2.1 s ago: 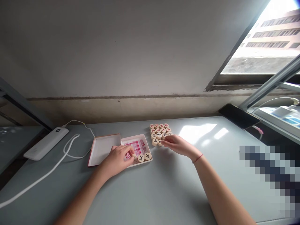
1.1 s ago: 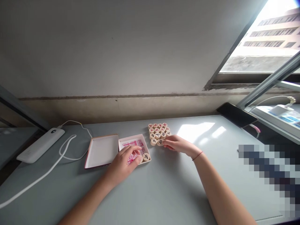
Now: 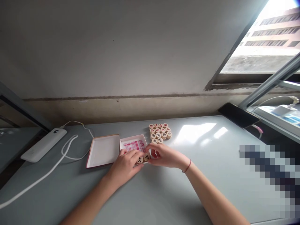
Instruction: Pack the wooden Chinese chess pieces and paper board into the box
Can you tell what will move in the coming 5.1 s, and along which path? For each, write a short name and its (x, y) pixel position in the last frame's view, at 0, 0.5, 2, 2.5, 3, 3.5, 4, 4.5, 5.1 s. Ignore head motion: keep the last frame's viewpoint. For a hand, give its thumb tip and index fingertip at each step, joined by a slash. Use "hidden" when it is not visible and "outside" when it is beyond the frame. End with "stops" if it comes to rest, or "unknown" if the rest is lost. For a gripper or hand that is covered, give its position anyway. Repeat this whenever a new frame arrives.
wooden chess piece, black character: (147, 157) (145, 158) (165, 144) hidden hidden hidden hidden hidden hidden
wooden chess piece, black character: (140, 160) (139, 159) (143, 155) (165, 141) stops
wooden chess piece, black character: hidden hidden hidden (146, 157) (146, 157) (146, 157) (147, 160) (171, 138) (171, 142)
left hand: (142, 163)/(146, 157) (138, 159)/(144, 158) (145, 160)/(149, 148) (145, 162)/(147, 151) (145, 162)/(146, 151) (146, 162)/(148, 154) (144, 164)/(151, 159) (144, 159)/(148, 156) (141, 154)/(143, 151)
right hand: (150, 163)/(146, 156) (148, 163)/(145, 157) (141, 158)/(148, 164) (165, 142)/(171, 149) (164, 146)/(174, 146) (156, 155)/(153, 152) (152, 160)/(154, 162) (170, 138)/(175, 143) (173, 140)/(180, 144)

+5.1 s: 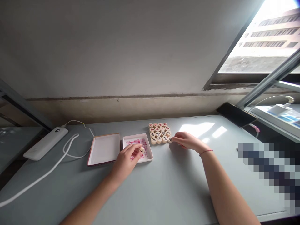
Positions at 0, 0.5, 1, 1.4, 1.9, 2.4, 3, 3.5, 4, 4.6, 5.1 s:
white box tray: (138, 149) (138, 149) (138, 149) (138, 149) (138, 148) (137, 149) (137, 144) stops
folded paper board with red lines: (138, 146) (138, 146) (138, 146) (138, 146) (138, 146) (132, 152) (169, 161) (170, 156) stops
wooden chess piece, black character: (142, 150) (149, 154) (170, 138) stops
left hand: (141, 152)/(143, 149) (146, 157)/(146, 153) (142, 160)/(141, 160) (136, 156)/(135, 148) (127, 162)/(128, 161) (129, 163)/(126, 166) (128, 157)/(125, 163) (128, 155)/(126, 158) (138, 180)/(133, 183) (137, 174)/(132, 181) (137, 173)/(133, 179)
right hand: (171, 138)/(179, 143) (150, 153)/(153, 156) (172, 139)/(181, 143) (170, 143)/(178, 145) (148, 142)/(147, 144) (136, 144)/(137, 143) (169, 149)/(169, 147) (170, 146)/(172, 143) (143, 177)/(148, 180) (145, 173)/(149, 178) (145, 174)/(149, 177)

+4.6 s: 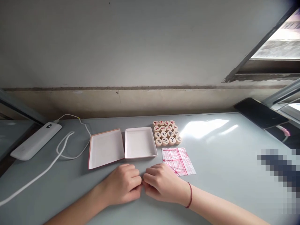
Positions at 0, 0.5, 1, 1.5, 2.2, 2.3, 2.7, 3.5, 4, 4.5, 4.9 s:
white box tray: (141, 143) (141, 143) (141, 143) (141, 143) (141, 143) (141, 143) (141, 143) (141, 143) (141, 143) (141, 143) (140, 150)
folded paper board with red lines: (178, 161) (178, 161) (178, 161) (178, 161) (178, 161) (178, 161) (178, 161) (178, 161) (172, 162) (169, 157) (154, 154)
left hand: (137, 183)/(132, 191) (137, 182)/(132, 189) (137, 183)/(131, 190) (136, 183)/(131, 190) (137, 184)/(132, 191) (136, 184)/(131, 191) (137, 183)/(131, 190) (138, 183)/(131, 191) (137, 183)/(130, 191) (133, 163)/(136, 156) (128, 168)/(131, 171)
right hand: (147, 182)/(152, 187) (147, 182)/(152, 187) (147, 182)/(152, 187) (147, 182)/(152, 186) (146, 182)/(151, 186) (146, 182)/(151, 187) (146, 182)/(151, 187) (146, 183)/(151, 186) (173, 169)/(178, 168) (179, 164)/(181, 166) (162, 161)/(169, 165)

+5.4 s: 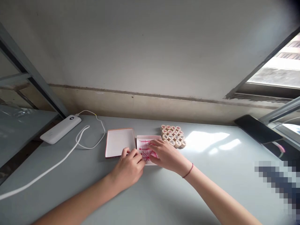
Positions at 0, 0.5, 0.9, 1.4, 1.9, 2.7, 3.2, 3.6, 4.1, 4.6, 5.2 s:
white box tray: (150, 151) (150, 151) (152, 151) (152, 153) (151, 154) stops
folded paper board with red lines: (148, 151) (150, 149) (159, 157) stops
wooden chess piece, red character: (163, 127) (163, 127) (162, 127) (159, 124) (150, 133) (144, 140) (140, 140) (141, 142) stops
wooden chess piece, red character: (168, 128) (168, 128) (168, 128) (168, 128) (168, 128) (168, 128) (168, 128) (167, 127) (166, 125) (167, 124) (164, 121)
left hand: (143, 164)/(142, 168) (146, 165)/(147, 163) (144, 164)/(140, 163) (147, 168)/(145, 158) (149, 138)/(151, 132) (134, 141)/(140, 137) (133, 140)/(140, 139) (139, 141)/(141, 138) (141, 144)/(140, 139) (153, 155)/(150, 153) (156, 171)/(157, 172)
right hand: (152, 155)/(151, 154) (150, 154)/(151, 152) (162, 125)/(163, 126) (159, 124)/(158, 124) (152, 132)/(155, 130) (146, 145)/(143, 142) (144, 144)/(143, 144) (164, 125)/(163, 122) (166, 127)/(165, 125) (167, 128)/(165, 124) (162, 121)/(161, 119)

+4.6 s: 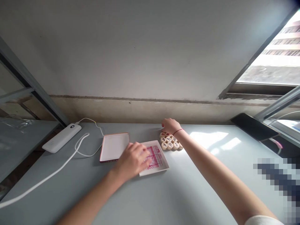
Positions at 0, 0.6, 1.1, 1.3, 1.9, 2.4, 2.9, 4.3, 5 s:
wooden chess piece, red character: (165, 127) (161, 125) (156, 146) (154, 146) (151, 149) (148, 148) stops
wooden chess piece, red character: (172, 130) (172, 130) (172, 130) (172, 130) (172, 130) (172, 130) (172, 130) (163, 130) (155, 148)
left hand: (151, 159)/(148, 156) (155, 175)/(157, 175) (157, 150)/(159, 141) (153, 151)/(155, 146) (149, 152)/(151, 147) (143, 152)/(148, 145) (144, 153)/(148, 147) (153, 151)/(152, 140) (155, 153)/(155, 156)
right hand: (165, 131)/(163, 127) (158, 125)/(158, 122) (157, 147)/(157, 145) (160, 145)/(160, 142) (160, 147)/(158, 146) (154, 152)/(148, 149) (150, 151)/(149, 151) (162, 133)/(159, 127) (162, 143)/(160, 140)

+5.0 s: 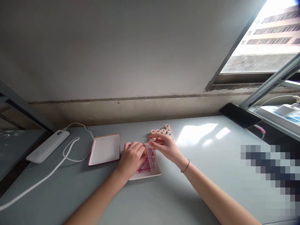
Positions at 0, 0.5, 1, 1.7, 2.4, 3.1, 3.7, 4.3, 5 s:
wooden chess piece, red character: (167, 126) (167, 126) (167, 126) (167, 126) (149, 147) (150, 147) (149, 148) (147, 147) (147, 147)
wooden chess piece, red character: (153, 131) (153, 131) (153, 131) (153, 131) (153, 131) (153, 131) (153, 131) (152, 133) (139, 133)
left hand: (144, 153)/(145, 155) (141, 152)/(141, 144) (139, 150)/(140, 147) (143, 152)/(144, 146) (147, 152)/(150, 143) (150, 151)/(148, 151) (134, 153)/(135, 148) (131, 152)/(135, 148) (135, 152)/(133, 138)
right hand: (150, 142)/(149, 139) (148, 150)/(144, 148) (146, 150)/(146, 152) (165, 125)/(168, 126) (146, 149)/(147, 147) (156, 142)/(153, 138) (151, 151)/(149, 151) (151, 131)/(152, 128) (136, 135)/(137, 132)

